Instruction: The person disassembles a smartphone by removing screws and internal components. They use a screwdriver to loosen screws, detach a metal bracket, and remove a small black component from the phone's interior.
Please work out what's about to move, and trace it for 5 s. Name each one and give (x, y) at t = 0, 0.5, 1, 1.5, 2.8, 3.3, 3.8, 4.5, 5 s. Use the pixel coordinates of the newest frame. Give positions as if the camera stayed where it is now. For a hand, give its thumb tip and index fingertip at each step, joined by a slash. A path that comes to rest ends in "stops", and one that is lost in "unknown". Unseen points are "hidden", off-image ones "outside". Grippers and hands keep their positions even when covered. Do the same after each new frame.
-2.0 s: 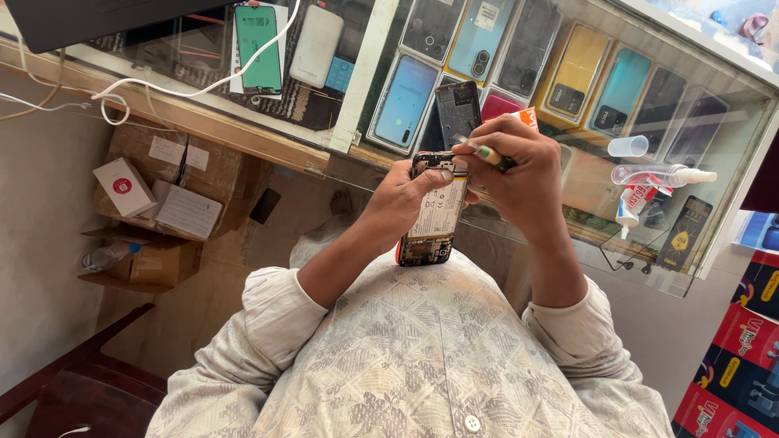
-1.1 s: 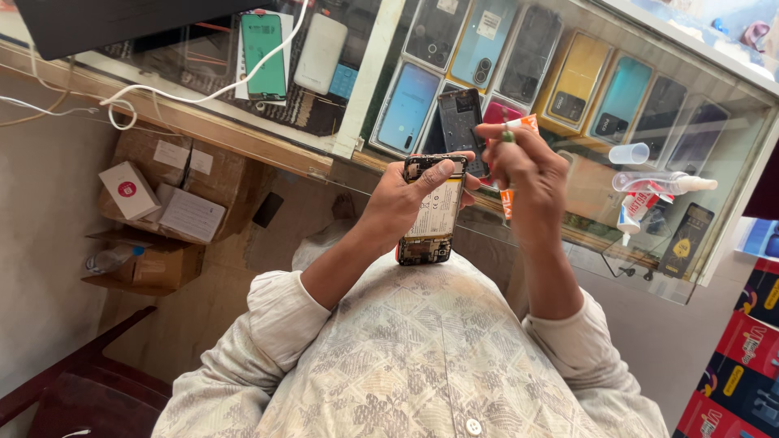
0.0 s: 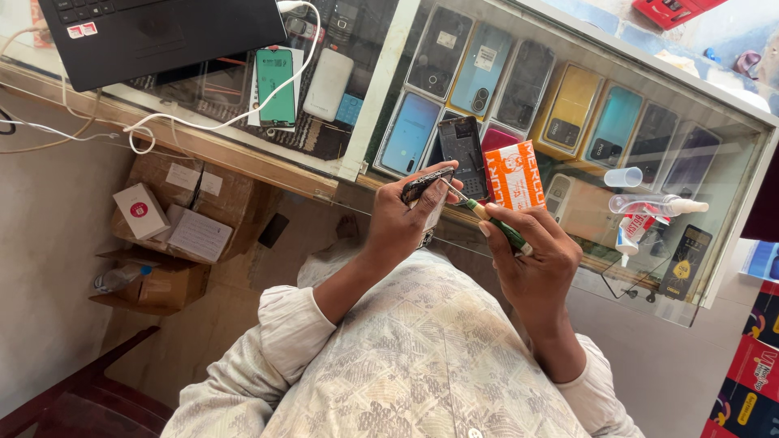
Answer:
opened smartphone with exposed battery: (427, 204) (428, 195) (427, 193) (431, 190) (426, 202) (426, 201) (406, 195) (407, 227) (419, 227)
green-handled screwdriver: (492, 219) (491, 218) (490, 208) (493, 202) (482, 193) (485, 193) (533, 166) (457, 162) (507, 168)
left hand: (446, 183)/(454, 162) (447, 183)/(452, 157) (445, 180)/(450, 155) (449, 180)/(454, 159) (443, 177)/(448, 157) (443, 184)/(448, 165) (409, 154)/(422, 140) (392, 180)/(419, 165) (414, 186)/(441, 166)
right hand: (485, 223)/(493, 205) (487, 221)/(490, 206) (484, 209)/(498, 201) (489, 201)/(502, 199) (483, 188)/(493, 193) (485, 184)/(496, 191) (531, 184)/(531, 160) (448, 149)/(450, 147) (480, 168)/(481, 172)

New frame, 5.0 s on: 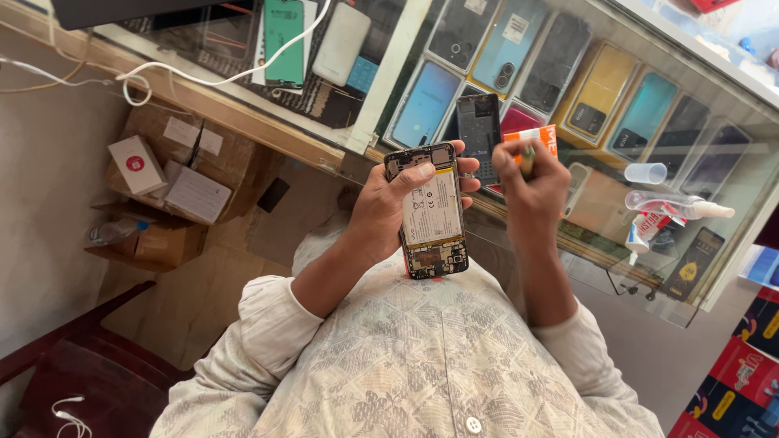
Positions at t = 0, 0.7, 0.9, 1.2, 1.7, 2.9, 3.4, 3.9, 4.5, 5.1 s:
opened smartphone with exposed battery: (428, 211) (448, 215) (449, 216) (451, 217) (448, 218) (443, 217) (442, 217) (442, 219) (437, 221) (444, 217)
green-handled screwdriver: (527, 155) (526, 195) (521, 195) (533, 173) (521, 162) (515, 162) (512, 162) (508, 163) (501, 169) (511, 169)
left hand: (428, 167)/(458, 146) (457, 184)/(483, 161) (460, 184)/(483, 165) (466, 186)/(486, 167) (460, 183)/(480, 169) (455, 176)/(475, 173) (448, 170)/(453, 169) (452, 179)/(474, 173) (450, 180)/(469, 172) (454, 171)/(472, 167)
right hand: (498, 152)/(498, 156) (481, 181)/(487, 173) (480, 184)/(486, 176) (487, 184)/(492, 175) (489, 183)/(492, 174) (480, 176)/(483, 172) (482, 175)/(481, 168) (480, 173)/(480, 171) (471, 177)/(471, 176) (486, 173)/(484, 169)

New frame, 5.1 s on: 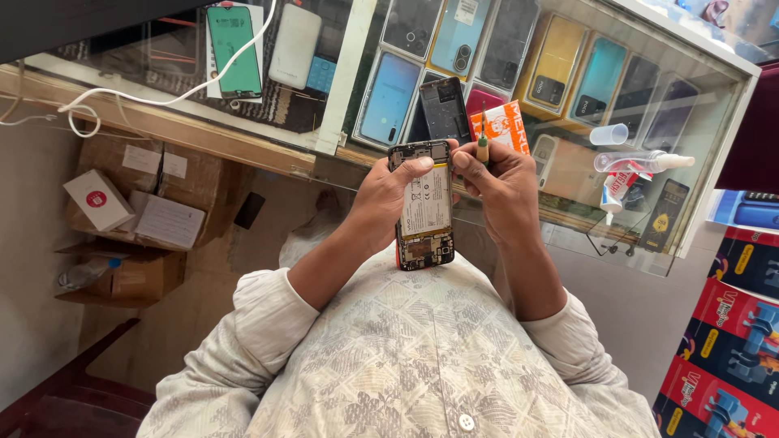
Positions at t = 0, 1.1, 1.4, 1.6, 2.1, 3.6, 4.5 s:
opened smartphone with exposed battery: (424, 206) (410, 195) (410, 195) (410, 196) (407, 194) (402, 197) (399, 196)
green-handled screwdriver: (482, 148) (485, 179) (484, 177) (483, 176) (477, 166) (462, 170) (460, 171)
left hand: (427, 159)/(444, 153) (413, 152)/(432, 128) (416, 154)/(432, 128) (418, 157)/(432, 129) (416, 158)/(427, 130) (412, 161)/(423, 136) (408, 158)/(421, 133)
right hand: (459, 156)/(456, 153) (480, 183)/(487, 167) (480, 183)/(484, 167) (479, 182)/(482, 166) (464, 168)/(476, 155) (462, 165)/(469, 162) (455, 172)/(466, 161)

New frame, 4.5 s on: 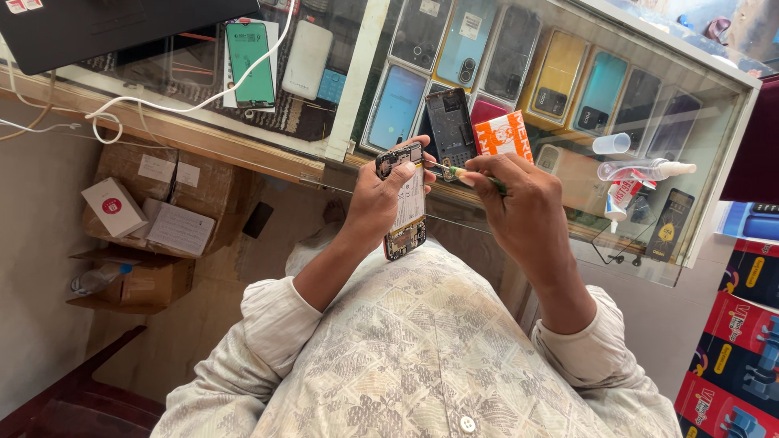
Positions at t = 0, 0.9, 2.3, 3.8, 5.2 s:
green-handled screwdriver: (465, 175) (481, 170) (472, 164) (472, 172) (466, 175)
right hand: (460, 175)/(471, 165) (469, 175)/(475, 161) (464, 160)/(482, 161) (460, 170)/(471, 166) (456, 173)/(466, 164)

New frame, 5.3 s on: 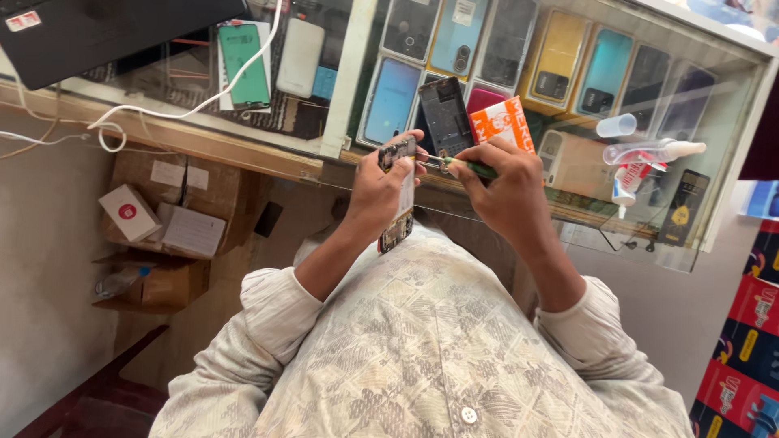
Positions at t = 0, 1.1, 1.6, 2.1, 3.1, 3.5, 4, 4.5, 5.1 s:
opened smartphone with exposed battery: (399, 195) (421, 197) (415, 194) (390, 197) (360, 166) (352, 154) (387, 152) (446, 195) (489, 199)
green-handled screwdriver: (465, 165) (491, 172) (470, 193) (444, 194) (508, 134) stops
left hand: (408, 161)/(420, 136) (409, 148)/(442, 123) (401, 148)/(429, 127) (364, 156)/(405, 140) (343, 138)/(356, 116) (329, 126)/(347, 107) (369, 131)/(376, 102) (394, 180)/(421, 169) (466, 204)/(478, 202)
right hand: (453, 167)/(462, 158) (478, 179)/(472, 182) (446, 200)/(444, 207) (419, 202)/(415, 207) (496, 128)/(507, 110) (492, 128)/(505, 106) (444, 186)/(413, 187) (485, 176)/(476, 179) (531, 179)/(517, 170)

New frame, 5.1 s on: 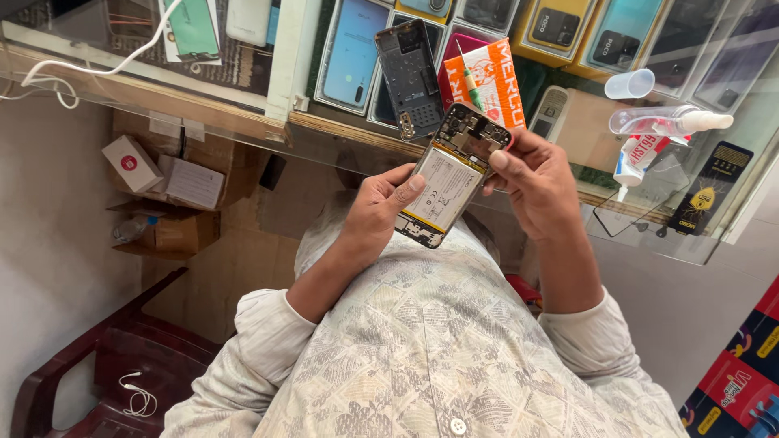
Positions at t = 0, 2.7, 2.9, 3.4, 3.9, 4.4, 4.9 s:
opened smartphone with exposed battery: (452, 175) (395, 326) (413, 406) outside outside outside outside
left hand: (421, 180)/(442, 177) (397, 297)/(423, 291) (419, 389)/(445, 379) outside outside outside outside
right hand: (501, 154)/(489, 141) outside outside outside outside outside outside

